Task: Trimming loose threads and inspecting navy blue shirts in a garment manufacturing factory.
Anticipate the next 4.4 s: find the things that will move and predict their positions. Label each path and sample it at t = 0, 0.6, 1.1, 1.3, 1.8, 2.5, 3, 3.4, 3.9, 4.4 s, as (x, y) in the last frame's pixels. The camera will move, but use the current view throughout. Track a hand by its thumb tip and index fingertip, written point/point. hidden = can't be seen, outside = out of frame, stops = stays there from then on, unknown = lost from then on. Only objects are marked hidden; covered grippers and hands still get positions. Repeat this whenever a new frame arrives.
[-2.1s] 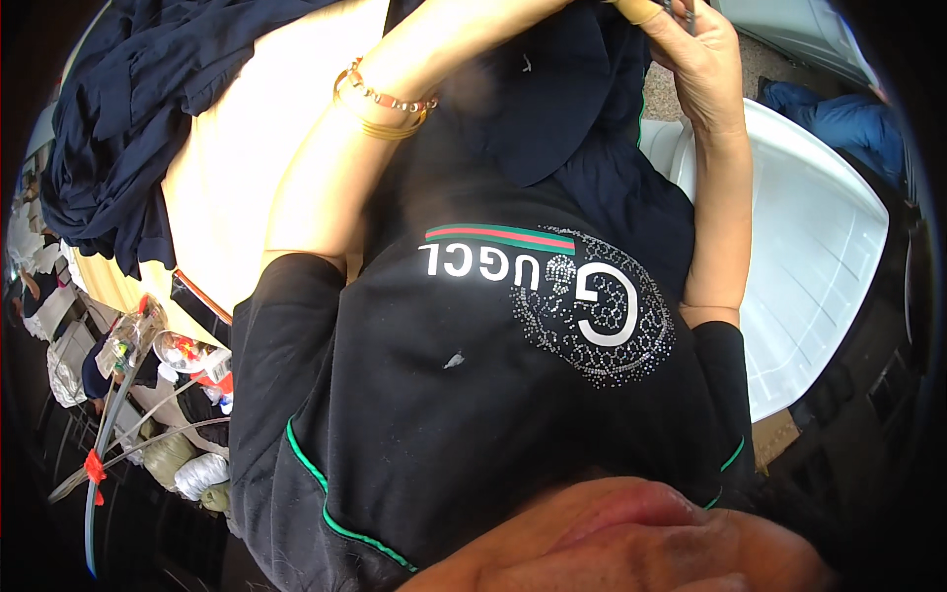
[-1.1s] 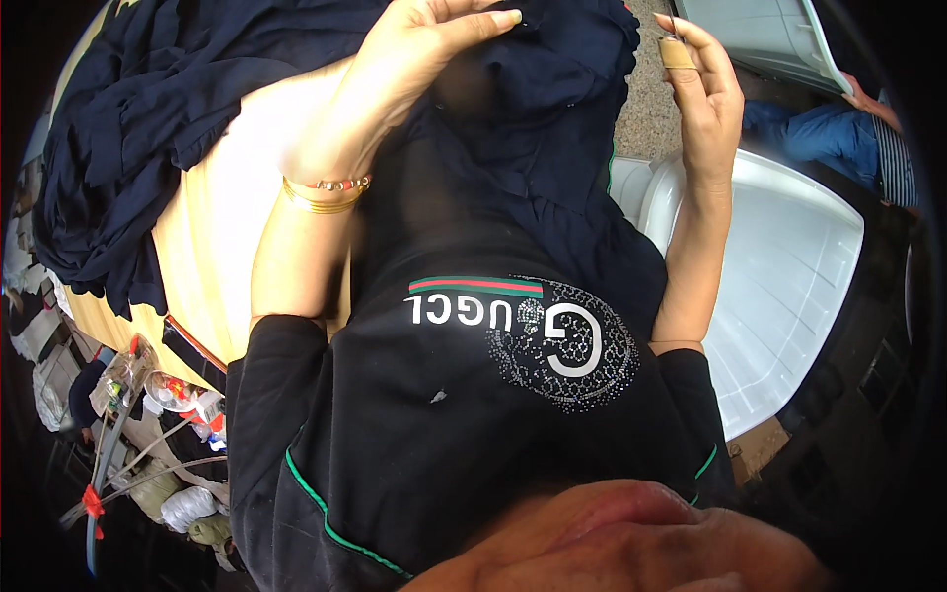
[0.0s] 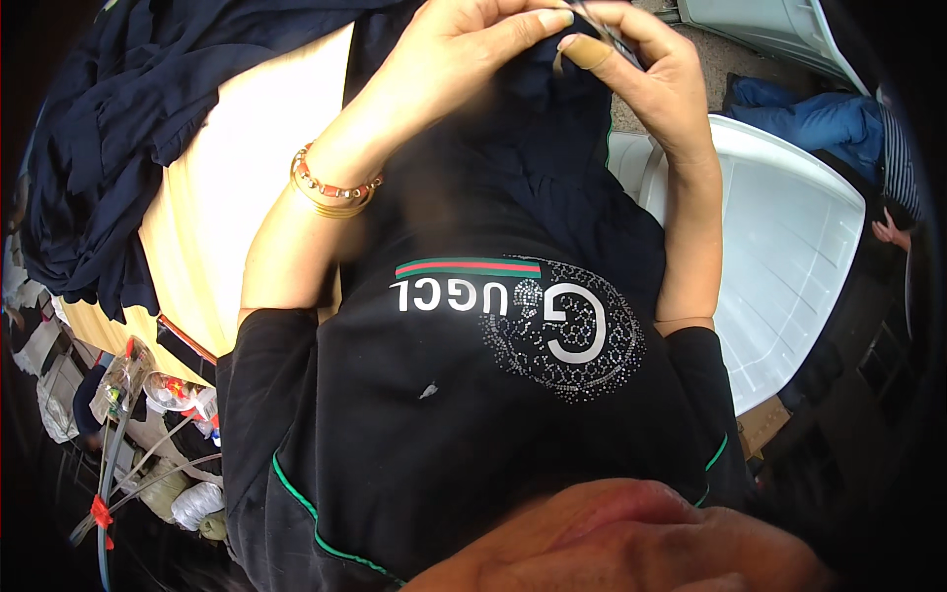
small black thread snips: (610, 33) (668, 27) (623, 39) (621, 39) (627, 40) (643, 23) (601, 36) (631, 53) (661, 74) (686, 93)
navy blue shirt: (533, 96) (544, 77) (542, 92) (543, 93) (547, 99) (540, 83) (534, 87) (419, 35) (157, 266) (109, 106)
left hand: (556, 24)/(572, 26) (536, 5)/outside (552, 25)/(581, 20) unknown
right hand: (572, 44)/(583, 28) (626, 18)/outside (590, 42)/outside (588, 42)/outside (590, 40)/(592, 12) (603, 24)/outside (580, 42)/(574, 11) (682, 2)/outside (748, 45)/(723, 2) (683, 40)/(668, 21)

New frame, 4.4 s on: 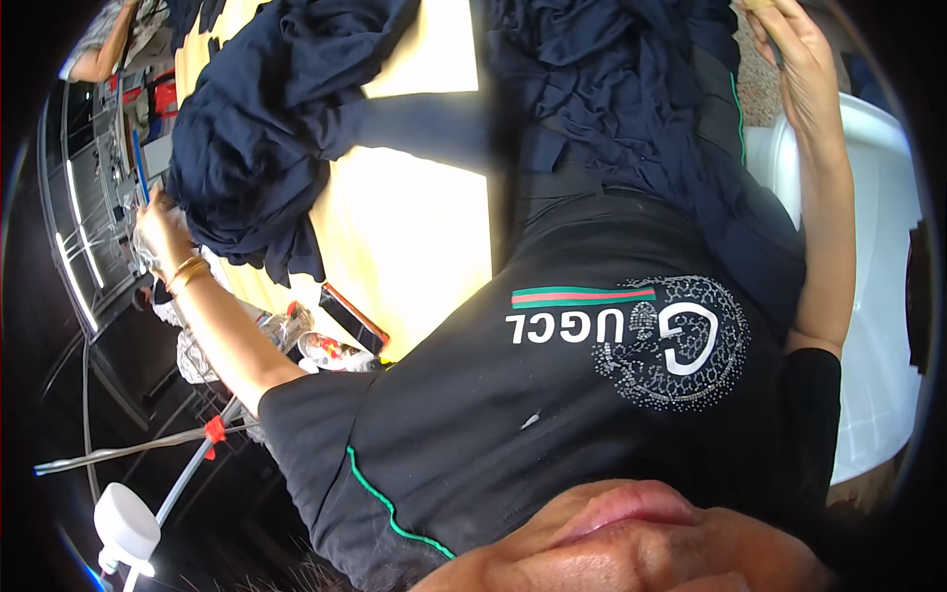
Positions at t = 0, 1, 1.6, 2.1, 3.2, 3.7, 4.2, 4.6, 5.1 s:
small black thread snips: (772, 44) (765, 35) (784, 29) (784, 38) (764, 46) outside outside outside outside
navy blue shirt: (599, 81) (626, 52) (622, 71) (647, 112) (657, 107) (597, 102) (613, 42) (604, 61) (597, 64)
left hand: (169, 187)/(155, 194) (541, 14)/outside (729, 201)/(719, 187) (588, 85)/(560, 66) (616, 106)/(614, 84) outside outside outside outside

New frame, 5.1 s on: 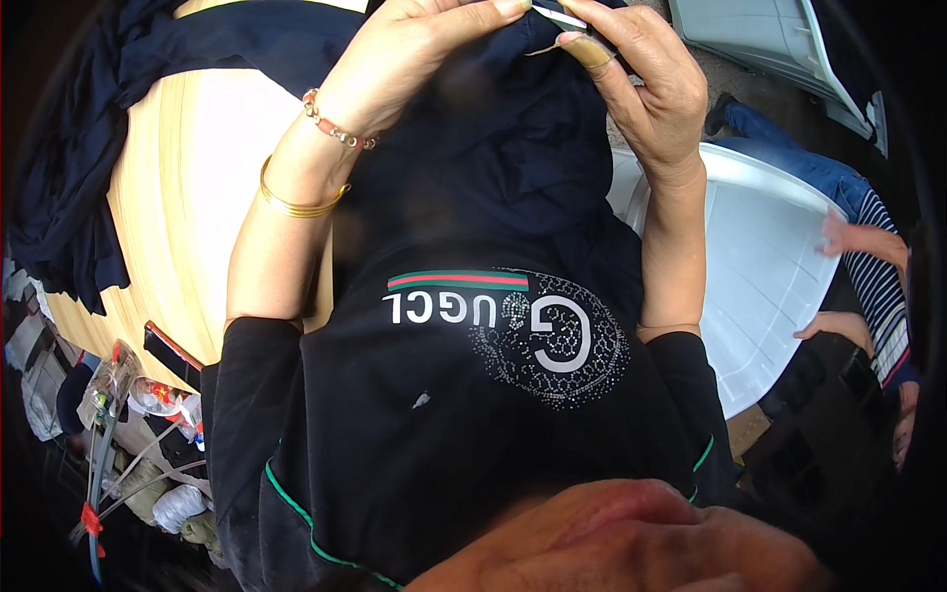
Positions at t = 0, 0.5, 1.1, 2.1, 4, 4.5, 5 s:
small black thread snips: (586, 30) (679, 24) (603, 38) (687, 27) hidden hidden hidden
navy blue shirt: (503, 104) (514, 101) (484, 122) (501, 101) (129, 55) (58, 156) (58, 156)
navy blue shirt: hidden hidden hidden hidden (550, 163) (550, 163) (568, 71)
left hand: (516, 4)/(541, 7) (493, 21)/(527, 15) (524, 12)/(556, 12) (524, 20)/(538, 30) unknown
right hand: (558, 40)/outside (652, 19)/(654, 31) (573, 46)/outside (656, 14)/(660, 22) (698, 10)/outside (659, 8)/outside (692, 16)/outside

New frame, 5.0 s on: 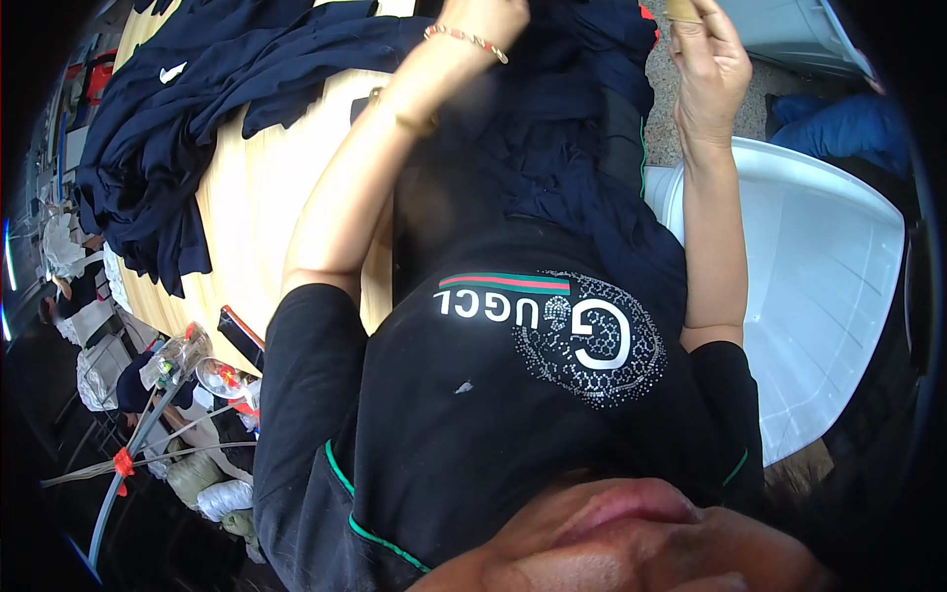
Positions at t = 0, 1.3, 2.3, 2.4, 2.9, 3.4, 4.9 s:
small black thread snips: hidden (704, 40) (689, 23) (746, 14) (712, 6) (669, 0) hidden
navy blue shirt: (562, 74) (572, 126) (523, 120) (564, 106) (630, 84) (475, 139) (606, 111)
left hand: outside (687, 283)/(674, 264) outside outside (522, 84)/(494, 46) outside unknown
right hand: outside outside (650, 11)/(648, 14) (722, 3)/outside (793, 33)/outside (638, 12)/outside (731, 50)/(709, 15)

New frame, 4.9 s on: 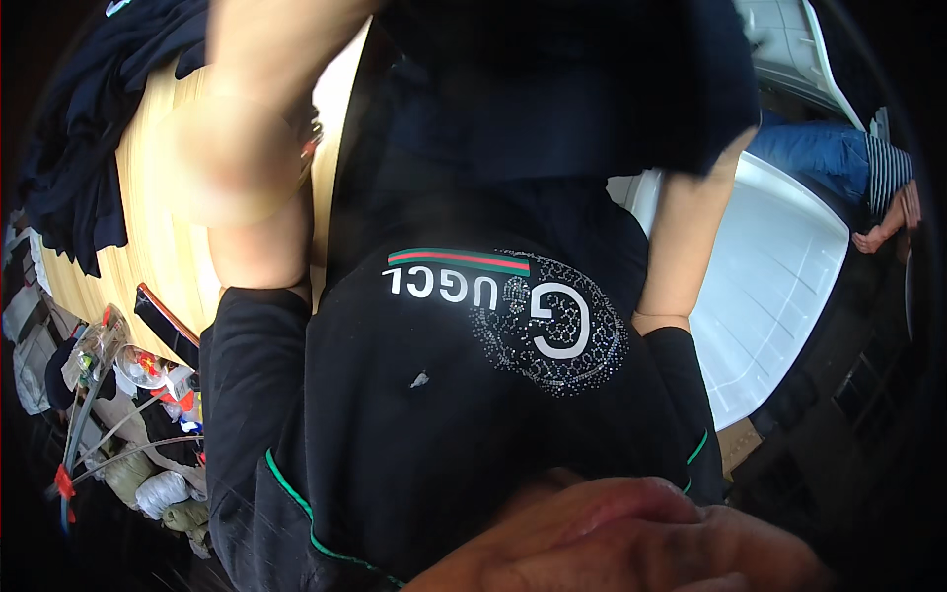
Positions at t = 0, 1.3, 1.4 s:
navy blue shirt: (592, 89) (545, 76) (547, 75)
right hand: (725, 61)/(711, 26) (586, 39)/outside (583, 37)/outside

